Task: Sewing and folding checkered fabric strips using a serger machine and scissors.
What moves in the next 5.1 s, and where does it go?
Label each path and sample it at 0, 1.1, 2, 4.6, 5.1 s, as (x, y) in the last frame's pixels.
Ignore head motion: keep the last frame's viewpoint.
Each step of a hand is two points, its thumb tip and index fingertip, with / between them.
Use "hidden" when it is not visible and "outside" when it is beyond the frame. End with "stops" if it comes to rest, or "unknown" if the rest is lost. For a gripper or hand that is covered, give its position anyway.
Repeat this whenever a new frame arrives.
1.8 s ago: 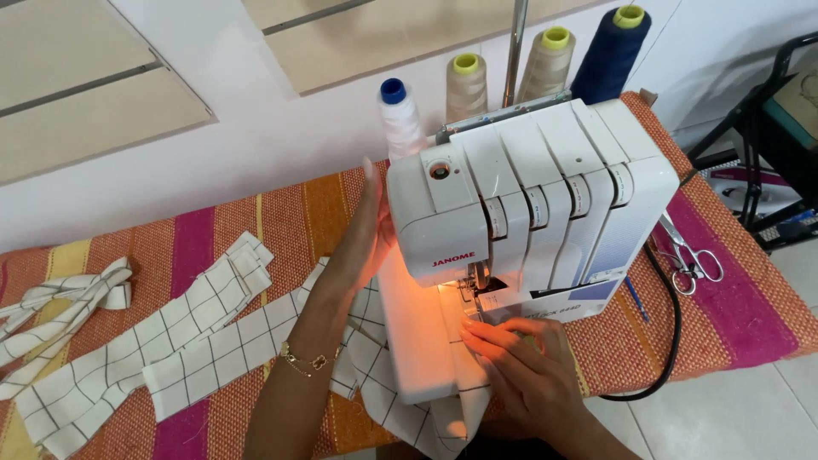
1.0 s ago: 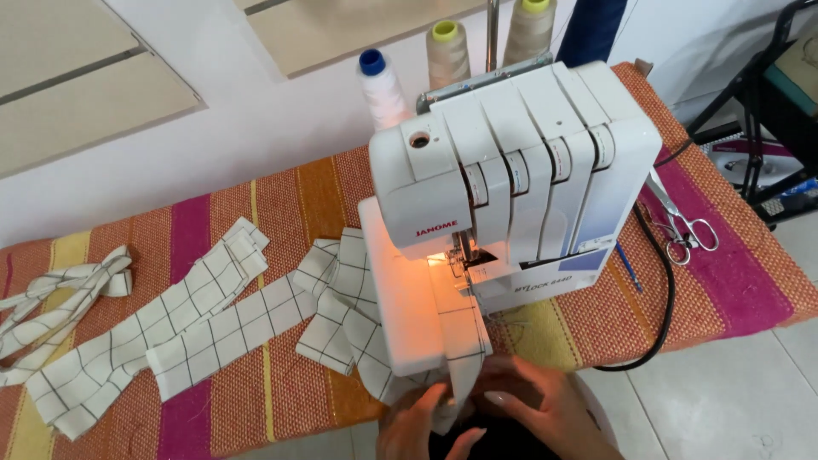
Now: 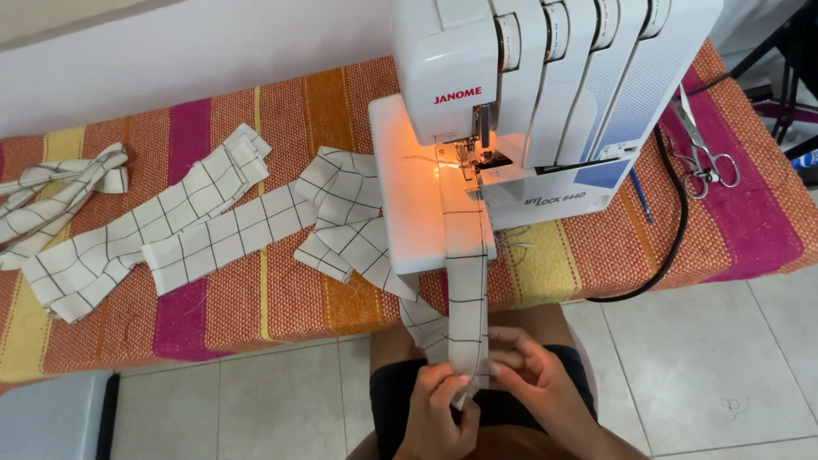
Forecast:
long white checkered fabric strip: (468, 326) (484, 355) (487, 356) (485, 261) (488, 261)
left hand: (463, 392)/(461, 381) (490, 432)/(500, 416) (515, 459)/(493, 413) (472, 238)/(470, 198) (471, 234)/(472, 196)
right hand: (493, 363)/(481, 339) (503, 418)/(486, 399) (510, 409)/(503, 417) unknown

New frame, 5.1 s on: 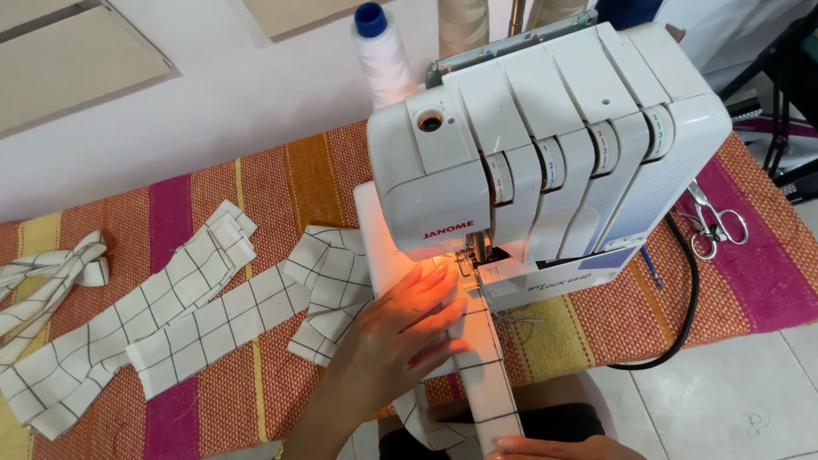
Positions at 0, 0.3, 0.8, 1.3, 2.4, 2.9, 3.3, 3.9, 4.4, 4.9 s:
long white checkered fabric strip: (487, 383) (486, 380) (485, 381) (481, 377) (473, 363) (472, 355) (470, 347) (467, 333) (462, 324) (460, 326)
left hand: (466, 347)/(464, 307) (466, 345)/(461, 308) (464, 339)/(454, 289) (456, 326)/(445, 284) (445, 299)/(437, 262) (441, 277)/(393, 297) (435, 265)/(434, 239) (422, 256)/(426, 234) (404, 253)/(420, 222) (384, 244)/(401, 236)

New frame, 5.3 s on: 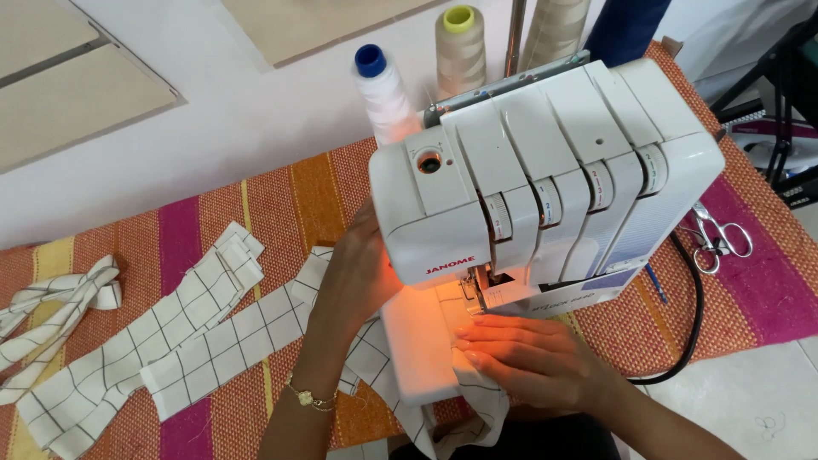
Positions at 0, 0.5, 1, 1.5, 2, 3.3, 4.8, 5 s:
long white checkered fabric strip: (470, 371) (481, 381) (483, 393) (490, 433) outside outside (496, 426) (492, 419)
left hand: (404, 250)/(404, 250) (387, 246)/(388, 248) (397, 396)/(384, 434) outside outside outside (432, 278)/(442, 269) (419, 273)/(428, 277)
right hand: (479, 379)/(475, 359) (492, 344)/(474, 345) (524, 388)/(522, 360) outside outside outside outside outside

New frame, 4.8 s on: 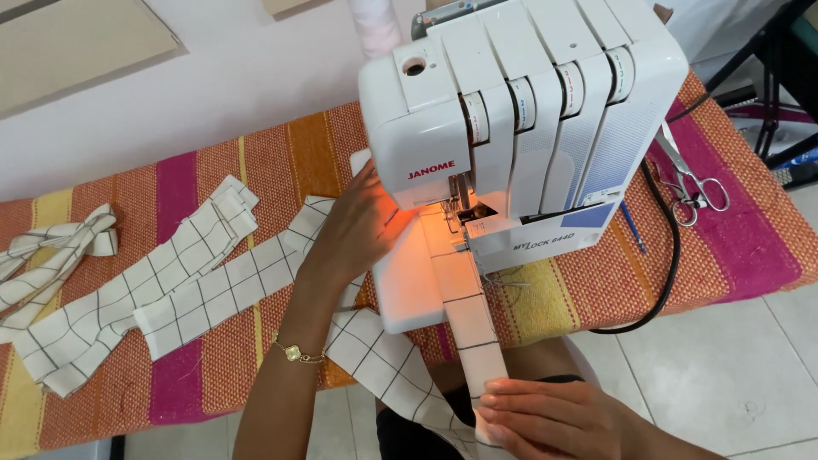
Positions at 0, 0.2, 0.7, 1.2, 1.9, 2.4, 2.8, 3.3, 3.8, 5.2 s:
long white checkered fabric strip: (477, 345) (474, 338) (472, 332) (473, 327) (470, 312) (467, 301) (464, 290) (463, 281) (458, 274) (475, 339)
left hand: (421, 206)/(431, 202) (409, 201)/(418, 208) (398, 191)/(431, 170) (377, 196)/(412, 180) (407, 150)/(402, 135) (403, 142)/(395, 133) (400, 143)/(392, 141) (394, 126)/(386, 130) (393, 114)/(386, 124) (385, 92)/(379, 111)
right hand: (483, 432)/(487, 426) (483, 422)/(487, 417) (478, 409)/(484, 402) (473, 387)/(482, 385) (474, 368)/(480, 364) (470, 348)/(479, 348) (469, 338)/(473, 331) (468, 318)/(472, 312) (472, 306)/(466, 293) (482, 285)/(457, 286)

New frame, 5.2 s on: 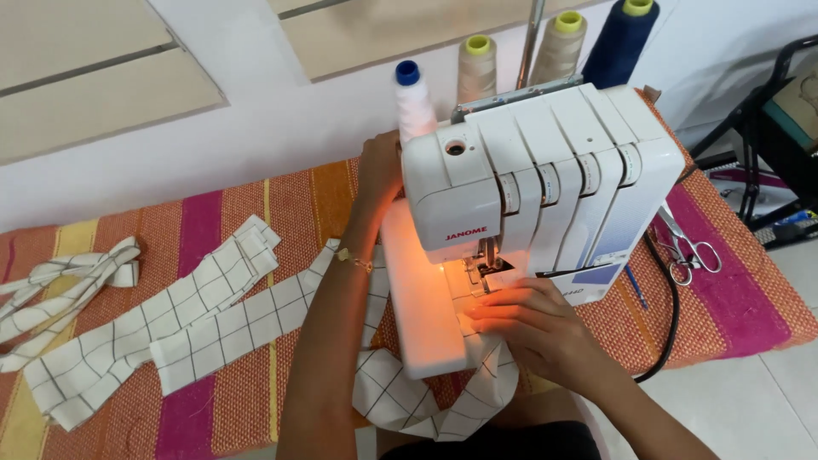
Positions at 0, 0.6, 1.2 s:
long white checkered fabric strip: (488, 381) (420, 437) (493, 442)
left hand: (408, 147)/(401, 162) (335, 286)/(336, 288) (465, 427)/(467, 415)
right hand: (501, 330)/(477, 329) outside/(477, 425) (511, 441)/(499, 431)

